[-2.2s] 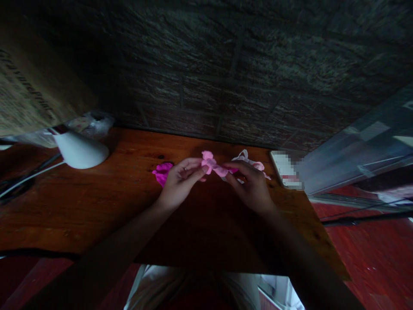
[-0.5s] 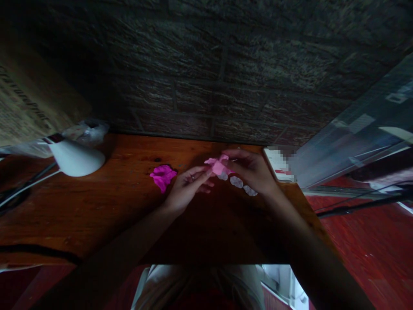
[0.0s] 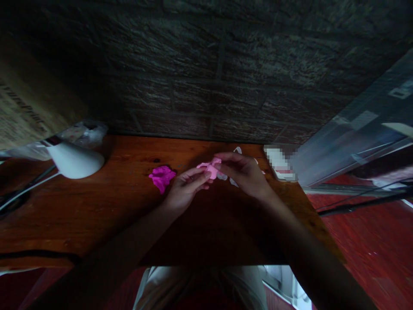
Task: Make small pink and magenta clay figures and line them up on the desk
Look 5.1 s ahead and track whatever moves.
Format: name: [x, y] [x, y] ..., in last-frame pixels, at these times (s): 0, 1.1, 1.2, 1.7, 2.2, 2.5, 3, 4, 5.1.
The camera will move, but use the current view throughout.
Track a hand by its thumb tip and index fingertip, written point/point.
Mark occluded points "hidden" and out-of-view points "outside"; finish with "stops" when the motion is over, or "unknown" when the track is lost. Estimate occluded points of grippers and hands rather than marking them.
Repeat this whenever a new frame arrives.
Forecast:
pink clay figure: [210, 169] [206, 161] [206, 163] [214, 163] [201, 161] [207, 158] [202, 156] [208, 161] [215, 170]
flat whitish clay disc: [222, 177] [222, 177] [222, 177] [222, 177] [222, 177] [220, 174] [216, 174] [208, 174] hidden
left hand: [214, 175]/[210, 170] [211, 172]/[205, 166] [213, 173]/[207, 167] [209, 174]/[200, 169] [204, 169]/[200, 153] [208, 164]/[208, 150] [201, 162]/[201, 148] [205, 165]/[209, 155] [214, 174]/[217, 162]
right hand: [215, 166]/[213, 157] [218, 161]/[215, 153] [212, 162]/[210, 154] [218, 155]/[213, 157] [223, 169]/[219, 165] [219, 190]/[214, 181] [221, 176]/[217, 179] [217, 178]/[213, 181] [220, 164]/[217, 163]

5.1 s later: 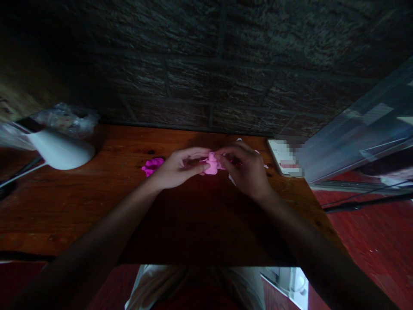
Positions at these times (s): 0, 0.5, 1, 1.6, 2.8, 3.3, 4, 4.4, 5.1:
pink clay figure: [212, 164] [215, 167] [215, 166] [200, 152] [207, 155] stops
large magenta clay lump: [152, 165] [152, 165] [152, 165] [152, 165] [152, 165] [152, 165] [159, 169] [159, 174] [207, 182]
left hand: [211, 168]/[215, 155] [210, 170]/[216, 159] [209, 170]/[214, 157] [198, 157]/[202, 141] [207, 160]/[211, 152] [207, 160]/[211, 153] [173, 168]/[165, 151] [173, 172]/[175, 163] [190, 166]/[195, 173]
right hand: [218, 156]/[214, 156] [219, 158]/[215, 159] [221, 160]/[218, 158] [220, 168]/[216, 169] [206, 189]/[207, 175] [227, 172]/[225, 175] [248, 161]/[247, 170] [222, 185]/[219, 185] [212, 185]/[210, 179]

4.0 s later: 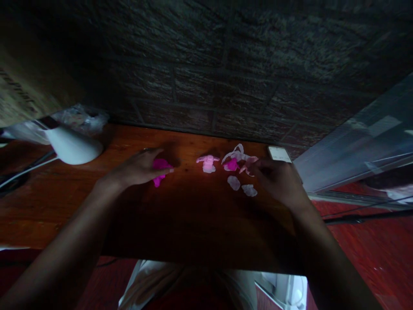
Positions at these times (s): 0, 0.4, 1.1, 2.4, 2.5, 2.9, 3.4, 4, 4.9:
large magenta clay lump: [161, 169] [160, 174] [205, 184] [218, 204] [218, 206] [212, 197] [205, 186] [197, 173] [176, 162]
left hand: [174, 169]/[167, 152] [174, 173]/[176, 165] [191, 168]/[195, 175] [206, 196]/[215, 200] [201, 176]/[206, 186] [204, 153]/[202, 173] [248, 227]/[245, 184] [201, 153]/[207, 179] [184, 139]/[178, 159]
right hand: [246, 166]/[245, 175] [220, 188]/[217, 188] [210, 187]/[209, 182] [210, 184]/[202, 191] [207, 191]/[203, 192] [212, 174]/[210, 203] [218, 170]/[202, 188] [228, 168]/[203, 178] [235, 181]/[234, 183]

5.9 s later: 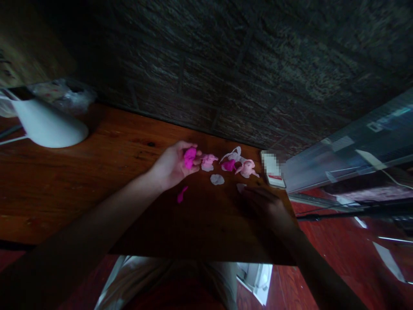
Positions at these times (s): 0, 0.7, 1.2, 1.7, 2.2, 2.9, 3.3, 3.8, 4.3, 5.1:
large magenta clay lump: [190, 158] hidden hidden hidden [182, 174] stops
small magenta clay piece: [182, 195] [182, 195] [190, 193] [200, 190] [194, 193] [206, 174] [204, 172] [203, 174] [203, 174] [207, 176]
left hand: [192, 146]/[197, 147] [187, 125]/[175, 154] [184, 114]/[179, 140] [187, 166]/[190, 173] [183, 182]/[192, 183] [207, 181]/[212, 173] [204, 170]/[209, 166] [207, 177]/[205, 176] [203, 175]/[215, 170] [208, 184]/[213, 174]
right hand: [250, 197]/[238, 192] [244, 190]/[235, 187] [177, 202]/[173, 198] [198, 187]/[192, 183] [193, 197]/[190, 187] [207, 172]/[204, 168] [208, 175]/[206, 165] [206, 174]/[202, 169] stops

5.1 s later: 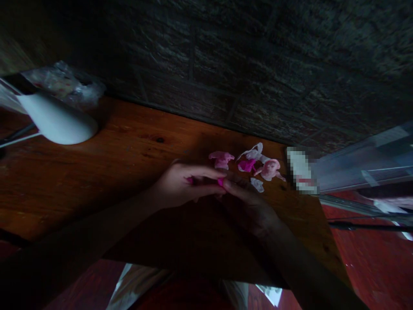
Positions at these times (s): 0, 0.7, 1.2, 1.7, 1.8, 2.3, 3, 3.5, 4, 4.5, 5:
small magenta clay piece: [221, 182] [217, 184] [214, 183] [215, 178] [217, 177] [219, 173] [219, 171] [221, 167] [222, 167] [225, 169] [223, 173]
left hand: [221, 191]/[228, 179] [222, 193]/[226, 184] [216, 189]/[226, 179] [216, 181]/[218, 185] [217, 178]/[218, 184] [218, 176]/[219, 182] [220, 175]/[219, 180] [228, 179]/[225, 179] [224, 175]/[222, 178] [226, 179]/[221, 188] [229, 183]/[218, 195]
right hand: [221, 181]/[216, 176] [218, 184]/[212, 181] [217, 185]/[213, 177] [216, 188]/[220, 169] [216, 190]/[221, 170] [219, 182]/[219, 175] [224, 174]/[220, 171] [223, 174]/[221, 170] [220, 175]/[221, 167] [224, 173]/[222, 170] [222, 179]/[219, 175]

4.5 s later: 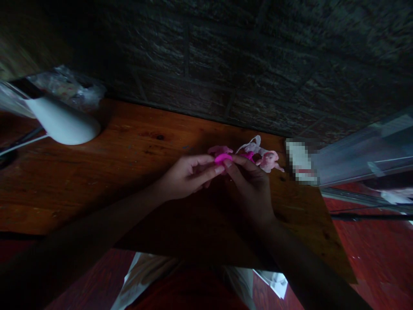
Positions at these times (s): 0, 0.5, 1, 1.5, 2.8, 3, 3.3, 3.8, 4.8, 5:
small magenta clay piece: [223, 159] [221, 164] [218, 165] [219, 168] [219, 174] [218, 176] [218, 176] [218, 177] [215, 174] [218, 170]
left hand: [225, 169]/[221, 178] [227, 173]/[217, 185] [219, 165]/[217, 180] [221, 176]/[217, 187] [218, 170]/[219, 167] [218, 172]/[220, 169] [218, 169]/[219, 168] [222, 168]/[219, 175] [217, 169]/[219, 170] [220, 175]/[221, 179]
right hand: [222, 164]/[220, 161] [220, 168]/[217, 165] [222, 167]/[217, 161] [219, 173]/[217, 167] [222, 169]/[220, 161] [221, 172]/[218, 167] [221, 173]/[218, 168] [222, 174]/[219, 165] [219, 169]/[218, 165] [221, 169]/[220, 160]

